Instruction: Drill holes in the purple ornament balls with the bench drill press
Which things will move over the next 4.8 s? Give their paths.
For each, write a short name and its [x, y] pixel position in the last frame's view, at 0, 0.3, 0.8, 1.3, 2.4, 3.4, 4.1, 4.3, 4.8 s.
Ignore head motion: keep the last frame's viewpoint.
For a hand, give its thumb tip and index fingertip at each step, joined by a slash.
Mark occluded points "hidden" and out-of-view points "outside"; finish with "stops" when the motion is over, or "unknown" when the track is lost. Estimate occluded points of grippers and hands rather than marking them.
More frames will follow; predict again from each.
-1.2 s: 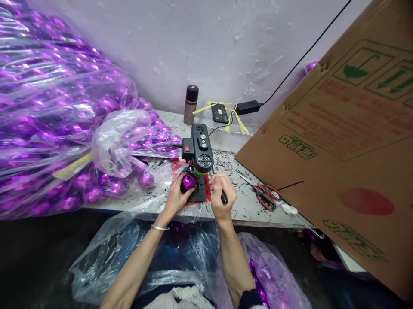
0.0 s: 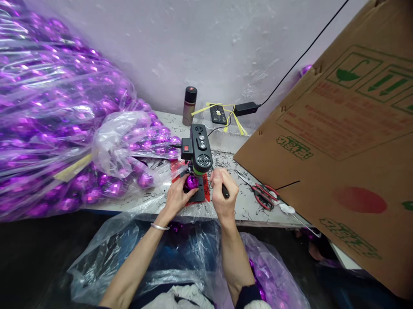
drill press lever with black handle: [225, 191] [225, 192] [222, 198] [216, 203] [226, 191] [219, 201] [221, 198] [225, 190] [225, 194]
shiny purple ornament ball: hidden hidden hidden hidden hidden [172, 157] [165, 168] [175, 183] [192, 183]
left hand: [196, 188]/[189, 175] [197, 188]/[190, 175] [198, 189]/[193, 175] [197, 189]/[192, 176] [195, 191]/[189, 177] [176, 161]/[171, 152] [163, 166]/[163, 162] [173, 183]/[173, 174] [195, 189]/[190, 176]
right hand: [217, 171]/[212, 186] [216, 172]/[212, 187] [215, 180]/[209, 191] [213, 191]/[205, 197] [219, 175]/[212, 190] [214, 183]/[206, 194] [216, 180]/[208, 193] [218, 171]/[211, 188] [218, 174]/[211, 188]

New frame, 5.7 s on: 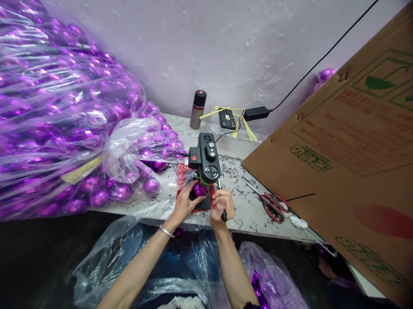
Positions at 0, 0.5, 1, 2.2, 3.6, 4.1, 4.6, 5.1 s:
drill press lever with black handle: [224, 215] [223, 215] [222, 214] [228, 211] [232, 209] [229, 213] [224, 215] [222, 215]
left hand: [203, 196]/[198, 181] [203, 196]/[199, 182] [203, 195]/[199, 181] [164, 165]/[161, 159] [201, 197]/[195, 183] [203, 196]/[198, 181] stops
right hand: [221, 199]/[212, 206] [220, 201]/[212, 207] [220, 203]/[211, 206] [224, 193]/[215, 205] [225, 188]/[218, 201] [223, 195]/[215, 205] [221, 200]/[212, 206] [221, 201]/[212, 206]

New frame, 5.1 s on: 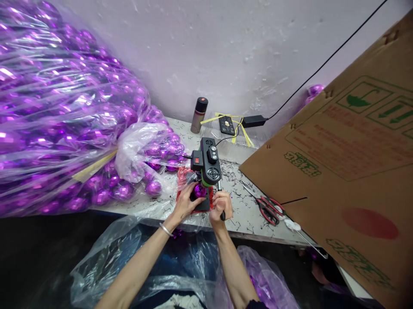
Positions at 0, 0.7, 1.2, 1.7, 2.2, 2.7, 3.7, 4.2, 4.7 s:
drill press lever with black handle: [223, 215] [229, 212] [228, 211] [233, 206] [235, 206] [233, 208] [223, 215] [223, 214] [230, 209]
shiny purple ornament ball: [200, 191] [188, 213] hidden hidden hidden hidden hidden hidden hidden
shiny purple ornament ball: hidden hidden hidden [177, 181] [194, 187] [199, 191] stops
left hand: [203, 196]/[199, 183] [194, 223]/[189, 201] [178, 162]/[168, 153] [173, 176]/[174, 172] [197, 191]/[190, 180] [202, 198]/[197, 184] stops
right hand: [222, 201]/[213, 207] [225, 193]/[216, 203] [224, 194]/[215, 203] [229, 188]/[220, 202] [229, 186]/[222, 201] [227, 189]/[219, 202] [222, 200]/[212, 206] [222, 202]/[212, 207] [227, 192]/[218, 203]

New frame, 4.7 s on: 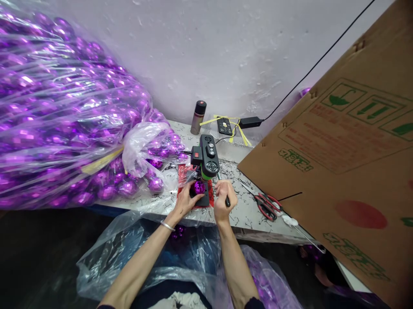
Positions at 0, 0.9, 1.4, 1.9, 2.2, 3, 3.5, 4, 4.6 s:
drill press lever with black handle: [227, 201] [230, 199] [231, 198] [230, 200] [231, 199] [232, 197] [232, 199] [225, 206] [221, 209]
shiny purple ornament ball: hidden hidden [158, 169] [174, 194] [177, 197] [195, 185] [198, 188] stops
left hand: [201, 194]/[196, 181] [159, 165]/[156, 159] [165, 172]/[155, 159] [176, 196]/[179, 192] [181, 197]/[176, 187] [197, 191]/[191, 180] [202, 195]/[197, 182] stops
right hand: [224, 185]/[216, 196] [226, 185]/[216, 195] [226, 184]/[217, 195] [226, 186]/[216, 196] [226, 185]/[216, 195] [226, 183]/[217, 193] [225, 185]/[217, 193] [221, 193]/[214, 201] [219, 198]/[211, 203]

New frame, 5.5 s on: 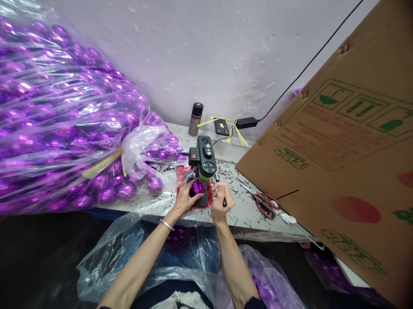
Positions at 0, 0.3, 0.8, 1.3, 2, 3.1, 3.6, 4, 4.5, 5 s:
drill press lever with black handle: [225, 202] [227, 198] [225, 200] [224, 201] [229, 194] [227, 200] [220, 207] [219, 208] [219, 207] [228, 193]
shiny purple ornament ball: [198, 187] [189, 213] hidden hidden hidden hidden hidden hidden hidden hidden
shiny purple ornament ball: hidden hidden hidden hidden [182, 187] [198, 187] stops
left hand: [202, 193]/[197, 180] [194, 224]/[189, 201] [165, 174]/[168, 174] [166, 161]/[166, 154] [183, 186]/[181, 183] [201, 195]/[196, 180] stops
right hand: [221, 188]/[214, 198] [222, 182]/[216, 195] [220, 185]/[213, 198] [220, 187]/[213, 199] [223, 178]/[218, 193] [220, 185]/[214, 195] [217, 196]/[209, 202] [217, 198]/[209, 203] [217, 196]/[210, 202] [224, 179]/[216, 191]

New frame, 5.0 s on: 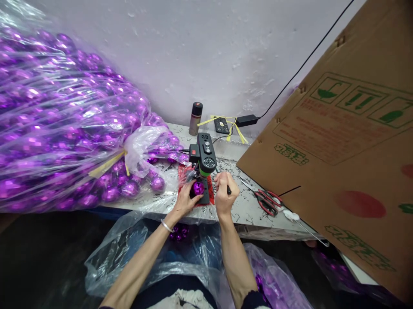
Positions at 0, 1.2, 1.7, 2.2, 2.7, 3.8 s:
drill press lever with black handle: [228, 190] [223, 198] [224, 197] [224, 198] [224, 198] [220, 205]
shiny purple ornament ball: hidden [168, 159] [184, 190] [195, 186] [198, 186] [199, 186]
left hand: [201, 195]/[197, 180] [173, 160]/[168, 153] [183, 185]/[186, 188] [200, 190]/[194, 179] [204, 191]/[197, 182] [205, 192]/[199, 181]
right hand: [223, 176]/[216, 187] [219, 185]/[212, 194] [219, 183]/[212, 193] [219, 184]/[212, 194] [219, 185]/[212, 193] [217, 194]/[210, 200]

